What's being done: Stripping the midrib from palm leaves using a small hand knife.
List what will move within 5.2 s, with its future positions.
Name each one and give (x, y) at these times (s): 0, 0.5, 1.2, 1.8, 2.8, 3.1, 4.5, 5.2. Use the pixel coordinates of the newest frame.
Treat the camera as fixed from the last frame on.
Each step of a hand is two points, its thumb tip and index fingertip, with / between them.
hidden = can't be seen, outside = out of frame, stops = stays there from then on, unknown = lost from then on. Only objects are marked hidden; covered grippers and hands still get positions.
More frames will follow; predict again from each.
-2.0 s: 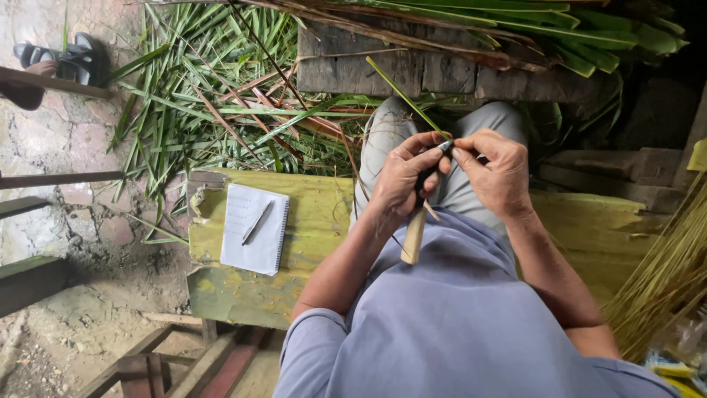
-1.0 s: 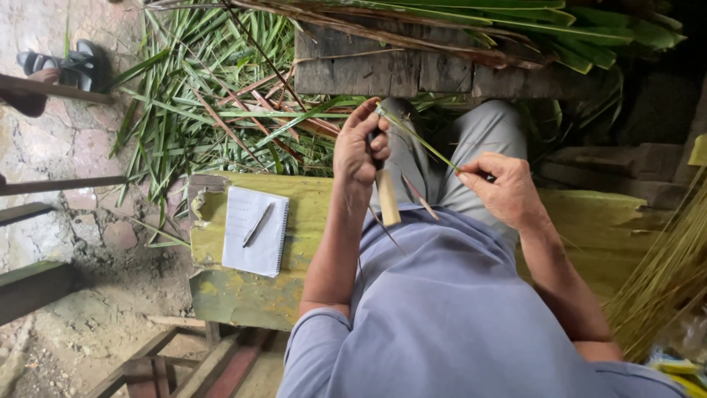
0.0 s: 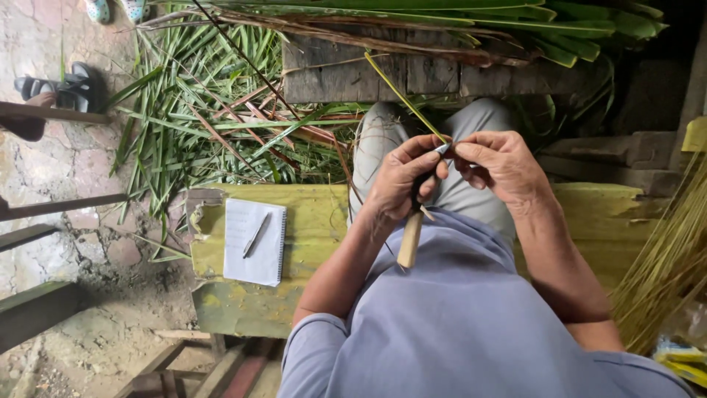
small knife with wooden handle: (416, 208) (419, 206) (410, 195) (385, 177) (411, 197) (364, 167) (405, 210) (398, 193)
thin green palm midrib: (409, 103) (411, 103) (417, 116) (416, 136) (423, 125) (433, 145) (527, 77) (423, 144)
left hand: (434, 154)/(439, 139) (436, 152)/(440, 138) (416, 138)/(418, 123) (381, 117)/(380, 102) (421, 140)/(424, 126) (352, 104)/(351, 87) (416, 155)/(423, 140) (395, 137)/(401, 131)
right hand: (460, 147)/(459, 152) (454, 155)/(459, 153) (457, 162)/(458, 157) (458, 180)/(459, 173) (470, 173)/(469, 170) (479, 185)/(480, 179) outside (492, 165)/(492, 148)

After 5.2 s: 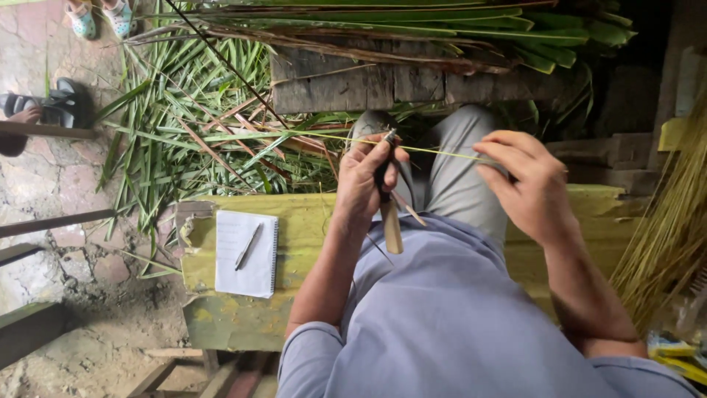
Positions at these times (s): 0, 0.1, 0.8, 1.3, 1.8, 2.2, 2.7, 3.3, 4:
small knife with wooden handle: (387, 197) (384, 193) (402, 215) (346, 187) (392, 214) (402, 215) (355, 190) (399, 212) (336, 181)
thin green palm midrib: (409, 148) (402, 144) (355, 93) (379, 136) (357, 91) (354, 93) (377, 134) (355, 95) (379, 139)
left hand: (381, 143)/(387, 136) (378, 139)/(384, 132) (413, 162)/(421, 146) (342, 127)/(338, 104) (402, 160)/(405, 136) (415, 166)/(421, 148) (352, 132)/(348, 109) (409, 161)/(411, 142) (322, 122)/(317, 110)
right hand: (476, 167)/(475, 150) (465, 166)/(458, 163) (441, 164)/(438, 164) (462, 186)/(456, 184) (452, 166)/(445, 169) (442, 164)/(436, 165) (452, 180)/(445, 179) (443, 165)/(437, 163) (475, 194)/(467, 196)

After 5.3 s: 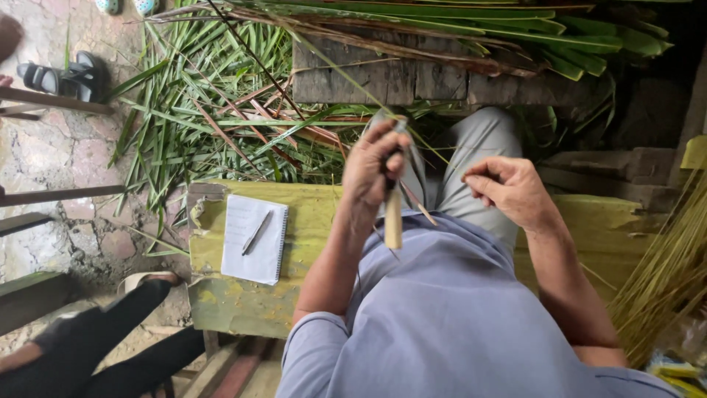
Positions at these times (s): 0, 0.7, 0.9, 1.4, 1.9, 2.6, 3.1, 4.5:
small knife with wooden handle: (392, 188) (410, 205) (390, 189) (387, 192) (409, 201) (390, 193) (411, 203) (374, 177)
thin green palm midrib: (381, 105) (385, 100) (385, 108) (394, 100) (403, 110) (419, 114) (418, 127) (445, 161)
left hand: (394, 134)/(387, 120) (422, 153)/(421, 135) (391, 132)/(387, 117) (392, 134)/(389, 117) (421, 149)/(421, 132) (406, 141)/(400, 127) (421, 151)/(423, 134) (366, 122)/(368, 109)
right hand: (468, 180)/(467, 176) (466, 176)/(462, 171) (473, 188)/(469, 182) (482, 179)/(480, 172) (467, 180)/(468, 171) (483, 178)/(481, 171) (467, 180)/(465, 173) (503, 204)/(500, 199)

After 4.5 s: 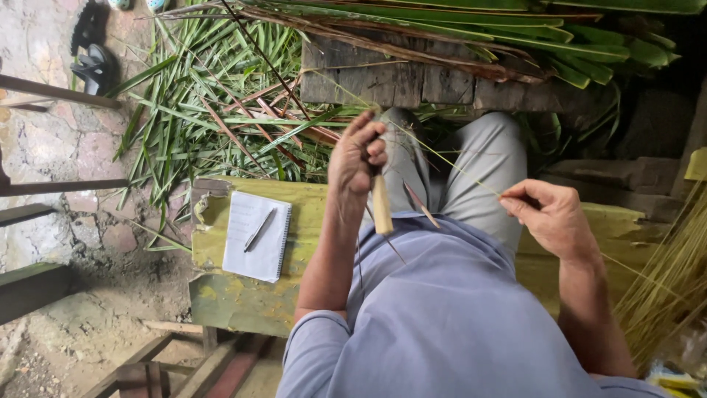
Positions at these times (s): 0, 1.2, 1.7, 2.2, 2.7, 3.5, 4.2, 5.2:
small knife with wooden handle: (377, 177) (425, 207) (386, 182) (326, 161) (422, 206) (380, 180) (130, 299) (287, 188)
thin green palm midrib: (447, 161) (457, 152) (456, 161) (524, 188) (445, 133) (468, 159) (552, 31) hidden
left hand: (369, 121)/(372, 108) (438, 156)/(443, 142) (381, 126)/(385, 113) (295, 105)/(292, 93) (439, 155)/(439, 134) (378, 125)/(378, 111) (58, 291)/(49, 289) (254, 144)/(258, 138)
right hand: (505, 206)/(502, 201) (497, 185)/(493, 182) (525, 211)/(520, 206) (575, 220)/(568, 214) (487, 171)/(486, 165) (512, 186)/(505, 179) outside (561, 103)/(563, 86)

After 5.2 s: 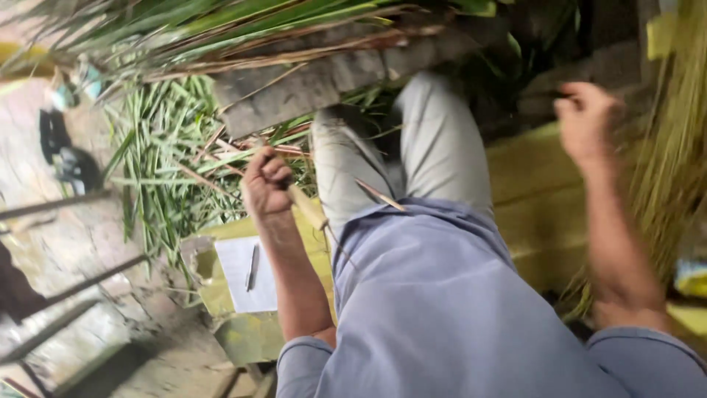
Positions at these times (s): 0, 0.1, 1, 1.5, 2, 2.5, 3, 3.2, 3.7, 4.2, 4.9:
small knife with wooden handle: (294, 192) (303, 192) (326, 186) (365, 191) (346, 199) (328, 194) (364, 219) (399, 234) (401, 234) (402, 232) (402, 221)
dry brown palm leaf: hidden hidden (339, 28) (315, 92) (358, 160) (351, 164) (371, 129) (358, 116) (359, 118) (360, 119) (351, 118)
left hand: (260, 150)/(263, 143) (273, 150)/(274, 140) (303, 149)/(304, 142) (357, 145)/(354, 140) (339, 149)/(341, 134) (309, 146)/(302, 130) (361, 163)/(356, 148) (417, 186)/(421, 175) (416, 185)/(421, 176) (417, 183)/(420, 171) (418, 175)/(413, 163)
right hand: (564, 104)/(566, 86) (535, 102)/(537, 88) (427, 47)/(427, 45) (434, 148)/(430, 134) (482, 203)/(465, 203) (504, 216)/(492, 217) (468, 191)/(464, 186) (443, 184)/(438, 179) (437, 185)/(432, 178) (435, 183)/(429, 178) (442, 188)/(430, 181)

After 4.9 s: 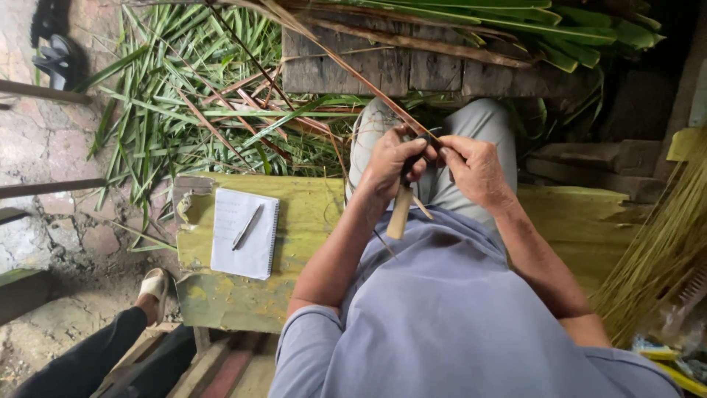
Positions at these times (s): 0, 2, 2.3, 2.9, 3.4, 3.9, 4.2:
small knife with wooden handle: (405, 188) (334, 164) (372, 182) (366, 170) (363, 167) (393, 181) (380, 164)
dry brown palm leaf: (356, 73) (611, 143) (489, 104) (414, 135) (401, 129) (396, 116) (394, 118)
left hand: (422, 139)/(415, 129) (314, 118)/(309, 105) (384, 137)/(386, 118) (364, 121)/(364, 116) (357, 121)/(354, 115) (397, 139)/(391, 131) (382, 118)/(373, 115)
right hand: (445, 151)/(433, 144) outside (520, 115)/(528, 113) (437, 156)/(443, 143) (421, 137)/(420, 134) (429, 134)/(429, 132) (425, 139)/(428, 137)

